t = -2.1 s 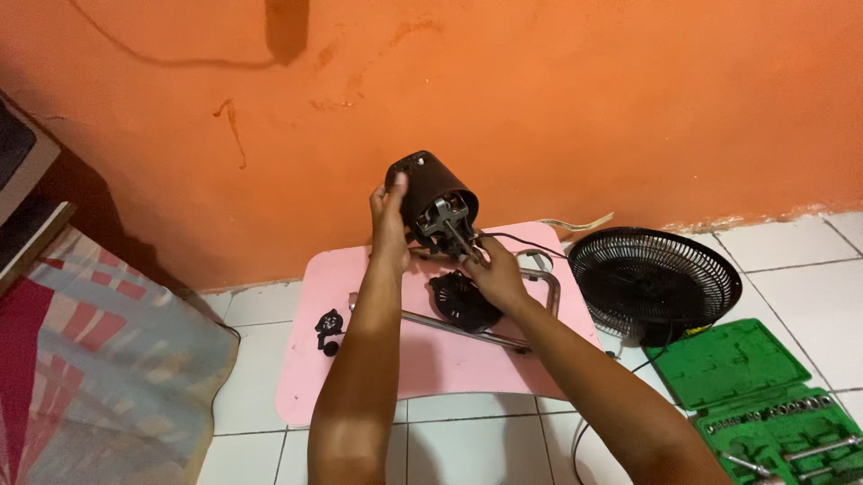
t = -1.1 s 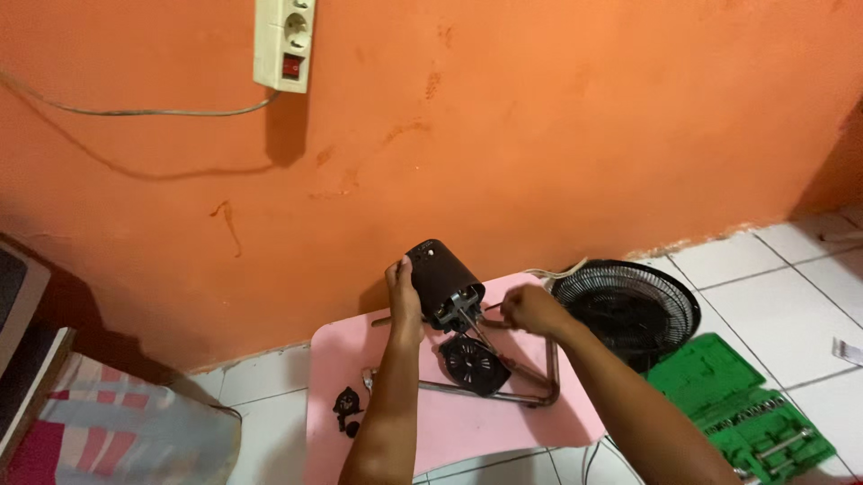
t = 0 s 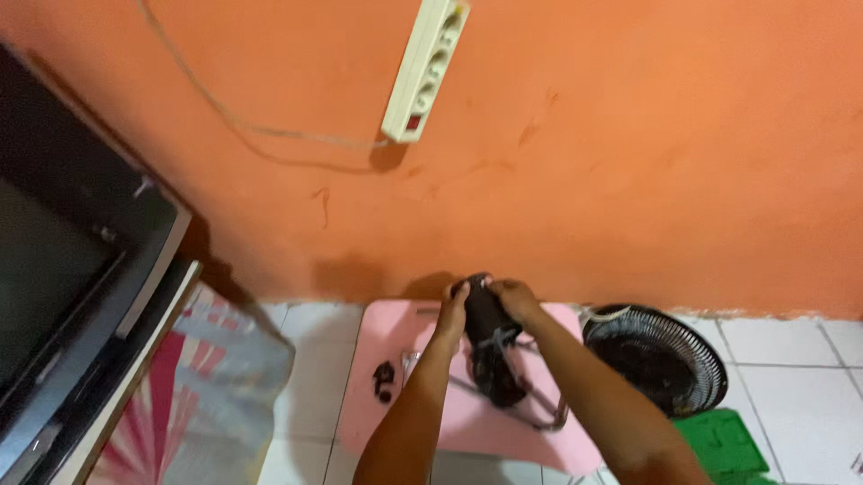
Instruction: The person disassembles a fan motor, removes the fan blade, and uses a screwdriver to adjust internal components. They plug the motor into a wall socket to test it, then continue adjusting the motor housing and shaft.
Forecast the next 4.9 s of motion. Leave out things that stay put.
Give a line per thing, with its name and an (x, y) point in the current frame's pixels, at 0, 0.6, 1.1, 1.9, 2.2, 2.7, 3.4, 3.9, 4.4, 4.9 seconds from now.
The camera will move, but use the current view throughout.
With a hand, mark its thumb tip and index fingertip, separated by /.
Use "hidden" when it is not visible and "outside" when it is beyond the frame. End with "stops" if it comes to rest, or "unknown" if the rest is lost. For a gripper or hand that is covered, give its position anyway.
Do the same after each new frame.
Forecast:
left hand: (466, 288)/(465, 288) (460, 291)/(462, 290) (446, 289)/(450, 288) (483, 311)/(439, 303) (488, 311)/(442, 300) (485, 318)/(441, 302) stops
right hand: (488, 283)/(487, 297) (486, 290)/(485, 295) (488, 292)/(485, 299) (510, 365)/(510, 362) (507, 365)/(510, 362) (503, 361)/(510, 361) (507, 326)/(507, 317) (515, 331)/(509, 323) (515, 348)/(509, 341) (512, 343)/(508, 333)

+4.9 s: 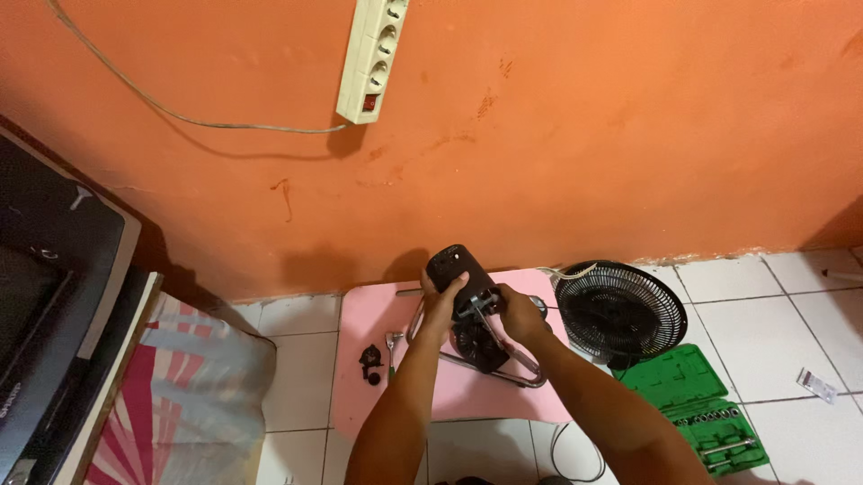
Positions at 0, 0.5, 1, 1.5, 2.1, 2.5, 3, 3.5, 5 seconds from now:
left hand: (465, 278)/(427, 268) (466, 277)/(432, 267) (442, 259)/(435, 255) (447, 260)/(443, 261) (446, 261)/(442, 262) (441, 260)/(444, 259) (432, 258)/(443, 262) (464, 282)/(433, 273) (475, 299)/(437, 284)
right hand: (497, 302)/(492, 292) (497, 293)/(489, 291) (501, 293)/(495, 281) (468, 249)/(466, 256) (467, 258)/(473, 256) (468, 265)/(478, 255) (461, 286)/(470, 265) (491, 290)/(503, 292) (495, 345)/(504, 352)

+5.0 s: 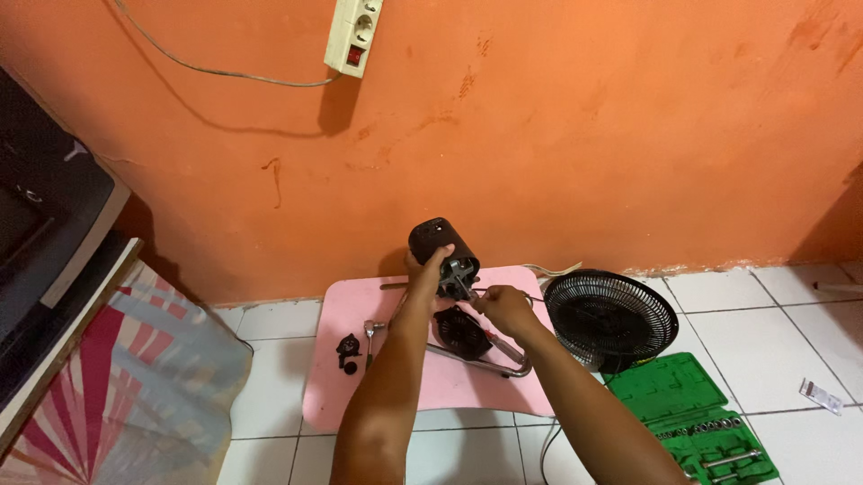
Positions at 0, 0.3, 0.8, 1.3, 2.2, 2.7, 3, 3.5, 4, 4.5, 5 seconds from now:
left hand: (451, 247)/(417, 244) (442, 249)/(424, 247) (447, 291)/(414, 255) (438, 288)/(415, 251) (464, 242)/(414, 230) (460, 249)/(424, 233) (460, 252)/(423, 234) (423, 303)/(428, 307) (531, 290)/(537, 287) (446, 309)/(447, 309) (445, 247)/(432, 241)
right hand: (473, 303)/(483, 313) (479, 294)/(482, 307) (479, 282)/(475, 269) (480, 275)/(482, 264) (480, 270)/(475, 269) (478, 281)/(466, 275) (478, 285)/(467, 277) (537, 308)/(540, 298) (546, 311)/(547, 307) (523, 303)/(519, 290) (478, 244)/(469, 252)

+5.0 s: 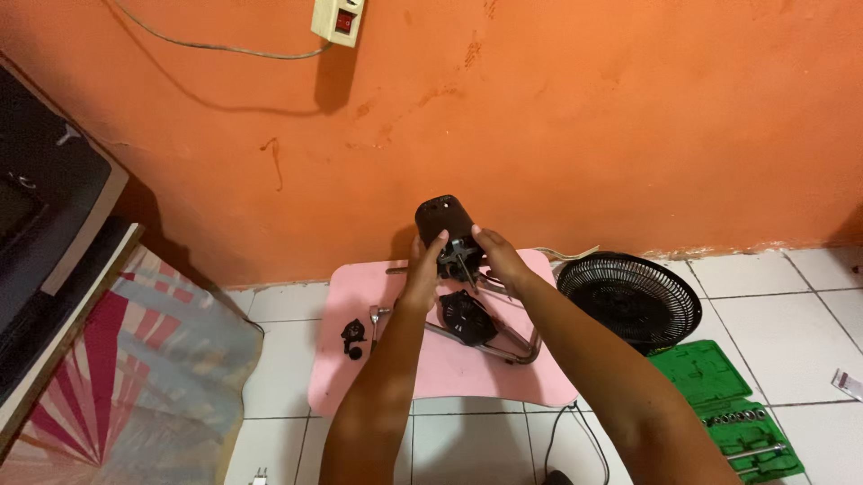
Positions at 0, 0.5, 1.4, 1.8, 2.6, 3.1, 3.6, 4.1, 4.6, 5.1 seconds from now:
black vented motor cover: (467, 318) (467, 318) (467, 318) (465, 321) (456, 312) (435, 304) (343, 310) (343, 307) (348, 317) (345, 319)
red-handled screwdriver: (512, 335) (512, 335) (512, 335) hidden hidden (474, 312) (400, 368) (404, 377) stops
left hand: (443, 232)/(431, 225) (437, 235)/(415, 234) (420, 271)/(422, 267) (459, 320)/(453, 312) (450, 317)/(448, 308) (421, 301)/(419, 285) (345, 309)/(329, 302) (346, 315)/(332, 308) (370, 313)/(345, 304) (436, 280)/(436, 257)
right hand: (479, 228)/(470, 237) (463, 224)/(470, 221) (487, 273)/(492, 275) (481, 345)/(485, 317) (485, 320)/(494, 313) (487, 322)/(483, 311) (399, 346)/(401, 346) (432, 322)/(431, 313) (478, 300)/(488, 291) (473, 351)/(467, 339)

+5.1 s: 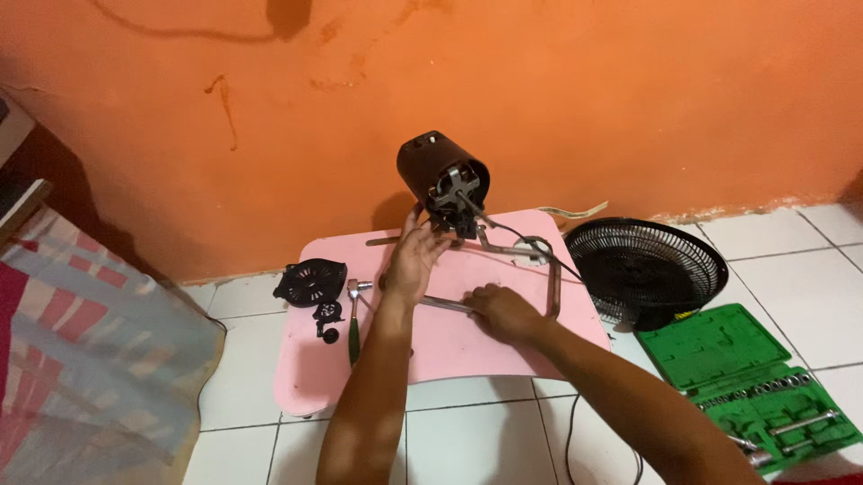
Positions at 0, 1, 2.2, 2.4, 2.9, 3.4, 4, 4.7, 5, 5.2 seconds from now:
black fan motor on metal stand: (444, 181) (448, 165) (461, 162) (461, 162) (444, 173) (442, 173) (440, 184) (451, 191) stops
left hand: (421, 225)/(420, 202) (440, 255)/(434, 248) (332, 289)/(327, 282) (382, 275)/(377, 264) (401, 276)/(395, 259) (395, 276)/(393, 264) (405, 288)/(404, 271) (434, 236)/(408, 220) (418, 179)/(434, 173) (428, 172)/(437, 171)
right hand: (473, 316)/(464, 302) (494, 259)/(501, 262) (415, 279)/(416, 277) (443, 292)/(446, 281) (547, 272)/(560, 257) (558, 274)/(571, 271) (567, 245)/(571, 246) (538, 240)/(550, 228) (475, 254)/(491, 240) (475, 314)/(486, 289)

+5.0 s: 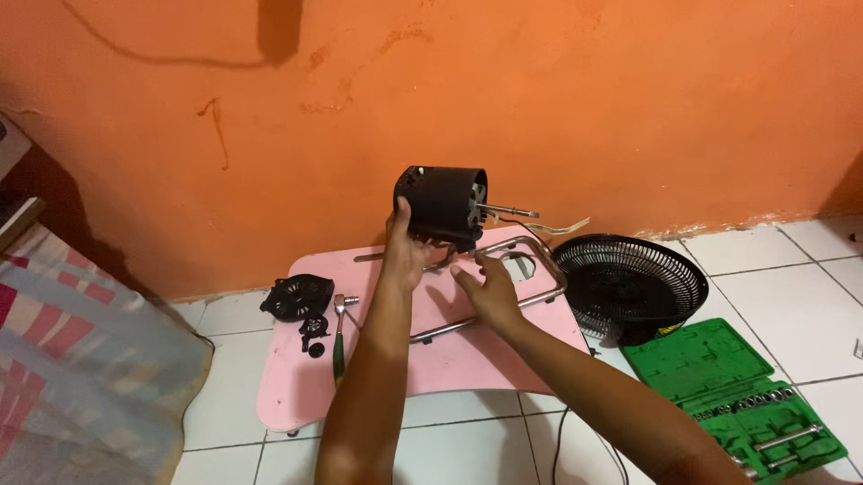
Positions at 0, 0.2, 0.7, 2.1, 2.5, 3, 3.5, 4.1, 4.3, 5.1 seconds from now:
left hand: (401, 201)/(418, 195) (410, 194)/(421, 192) (429, 206)/(410, 205) (436, 237)/(396, 205) (458, 246)/(396, 201) (434, 241)/(389, 188) (444, 230)/(392, 194) (419, 225)/(396, 198) (414, 219)/(398, 194) (404, 212)/(398, 195)
right hand: (459, 271)/(476, 257) (462, 331)/(472, 305) (495, 304)/(503, 307) (471, 216)/(486, 189) (475, 211)/(490, 186) (512, 208)/(516, 209) (471, 257)/(470, 252) (463, 249)/(462, 240) stops

